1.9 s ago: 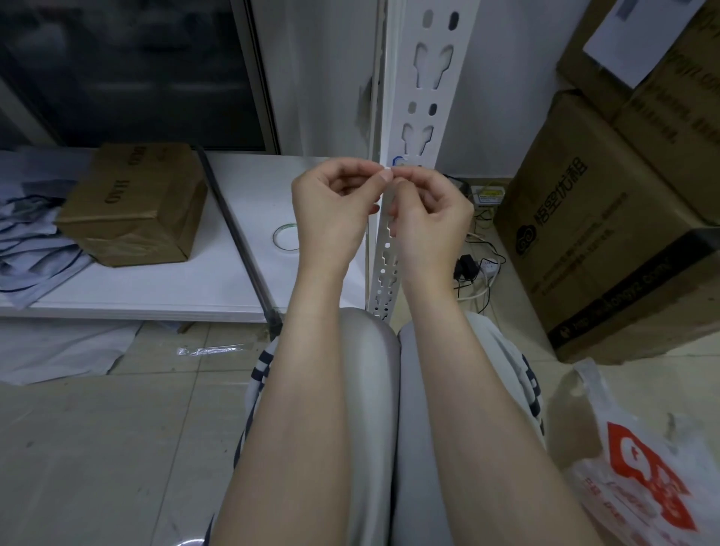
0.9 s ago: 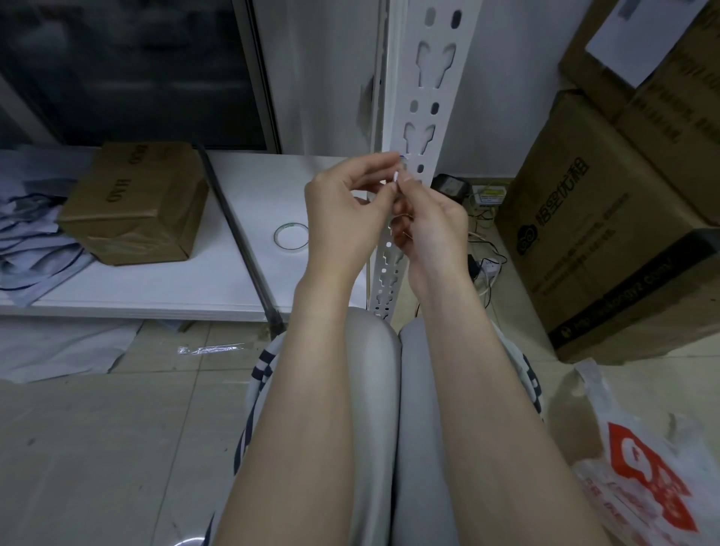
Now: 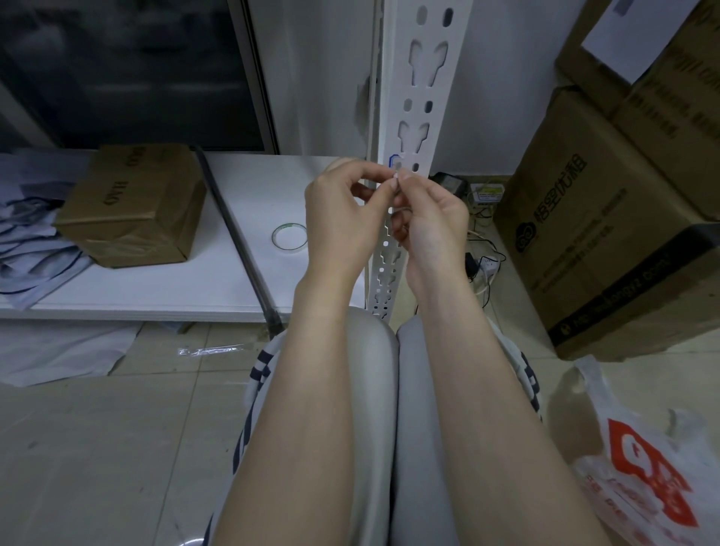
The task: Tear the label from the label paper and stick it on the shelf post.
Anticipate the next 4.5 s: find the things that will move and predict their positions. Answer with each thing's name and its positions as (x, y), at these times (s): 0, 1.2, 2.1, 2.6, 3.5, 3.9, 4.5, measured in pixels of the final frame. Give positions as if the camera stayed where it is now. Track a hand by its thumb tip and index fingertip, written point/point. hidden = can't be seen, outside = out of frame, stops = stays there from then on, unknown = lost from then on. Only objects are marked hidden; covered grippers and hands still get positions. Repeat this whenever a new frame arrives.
small white scrap of label paper: (397, 177) (431, 183) (427, 187) (421, 188) stops
left hand: (390, 181)/(393, 177) (399, 159)/(380, 144) (397, 158)/(396, 156) (391, 161)/(395, 158) (390, 159)/(394, 154) (379, 168)/(390, 154) (390, 160)/(392, 158)
right hand: (398, 179)/(388, 182) (431, 194)/(422, 196) (428, 196)/(414, 196) (424, 196)/(411, 197) stops

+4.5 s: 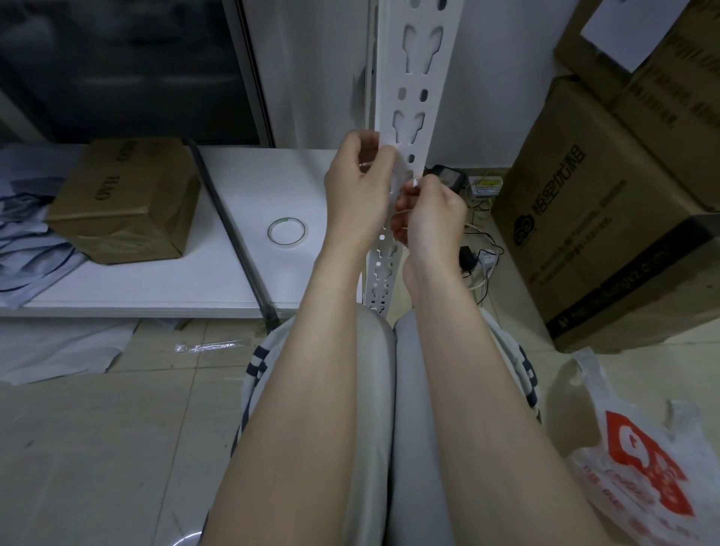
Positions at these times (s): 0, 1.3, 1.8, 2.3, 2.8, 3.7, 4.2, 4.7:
left hand: (385, 151)/(388, 149) (365, 165)/(380, 146) (393, 148)/(390, 145) (394, 139)/(384, 144) (385, 145)/(387, 145) (377, 155)/(384, 147) (385, 149)/(387, 148) (377, 156)/(386, 149)

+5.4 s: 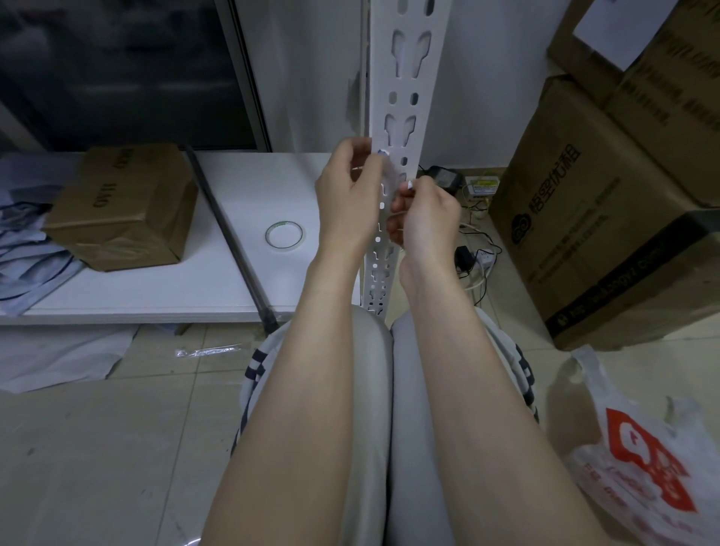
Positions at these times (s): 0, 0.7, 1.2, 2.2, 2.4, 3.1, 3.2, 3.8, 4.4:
left hand: (373, 158)/(379, 152) (378, 162)/(380, 150) (368, 163)/(376, 149) (380, 154)/(380, 150) (380, 154)/(379, 151) (381, 153)/(380, 150) (378, 154)/(380, 151) (380, 155)/(380, 150) (368, 177)/(376, 149)

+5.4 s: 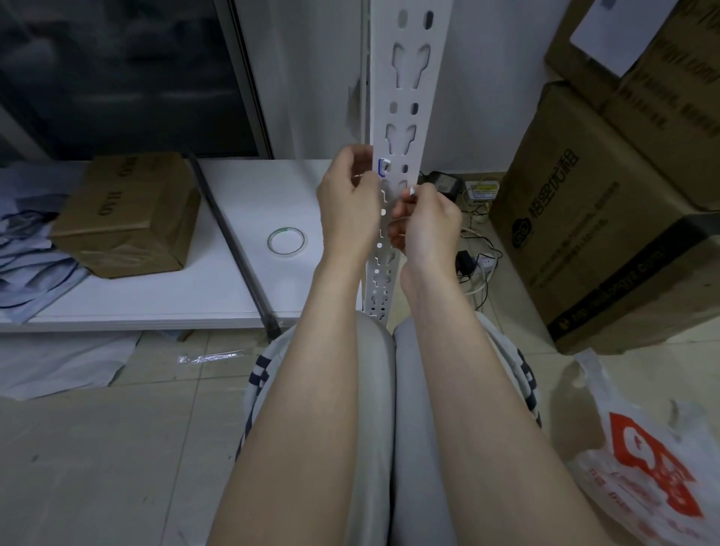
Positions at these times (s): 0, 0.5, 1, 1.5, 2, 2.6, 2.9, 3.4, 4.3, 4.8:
left hand: (367, 181)/(380, 157) (376, 163)/(385, 162) (373, 165)/(383, 159) (381, 162)/(382, 162) (377, 163)/(381, 159) (384, 163)/(382, 159) (364, 180)/(375, 159) (386, 164)/(380, 159) (380, 161)/(381, 159) (379, 157)/(381, 159)

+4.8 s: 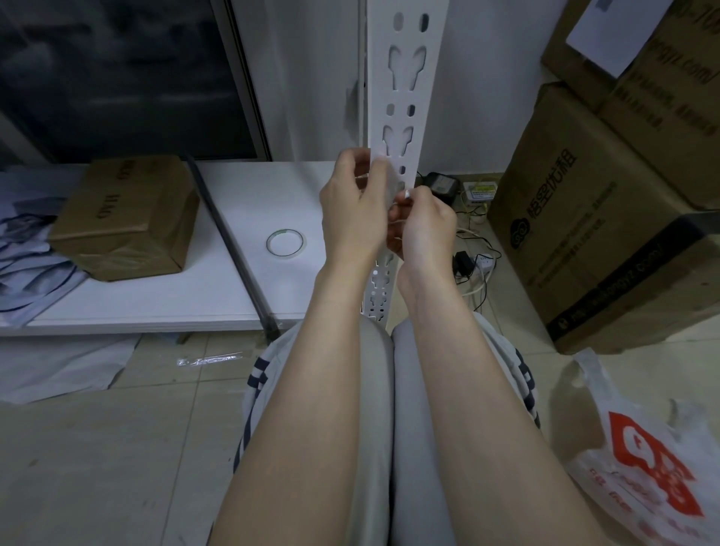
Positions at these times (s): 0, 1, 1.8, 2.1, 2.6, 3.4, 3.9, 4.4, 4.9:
left hand: (377, 158)/(379, 160) (374, 166)/(379, 164) (371, 165)/(379, 164) (367, 176)/(378, 160) (376, 164)/(377, 161) (373, 165)/(377, 166) stops

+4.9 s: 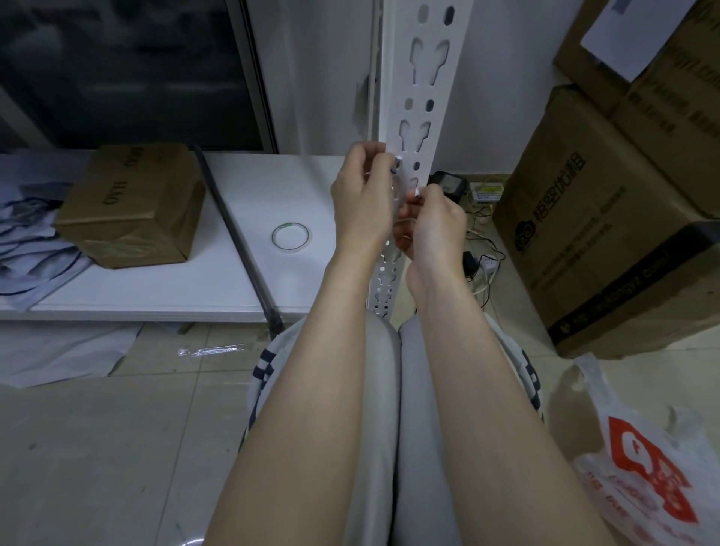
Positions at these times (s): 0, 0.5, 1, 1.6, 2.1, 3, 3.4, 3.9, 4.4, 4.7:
left hand: (383, 159)/(393, 159) (388, 159)/(393, 158) (388, 188)/(392, 156) (389, 160)/(394, 156) (382, 177)/(393, 157) (385, 165)/(391, 159) (388, 171)/(393, 156) (402, 170)/(389, 173) (400, 162)/(405, 169) (401, 168)/(406, 175)

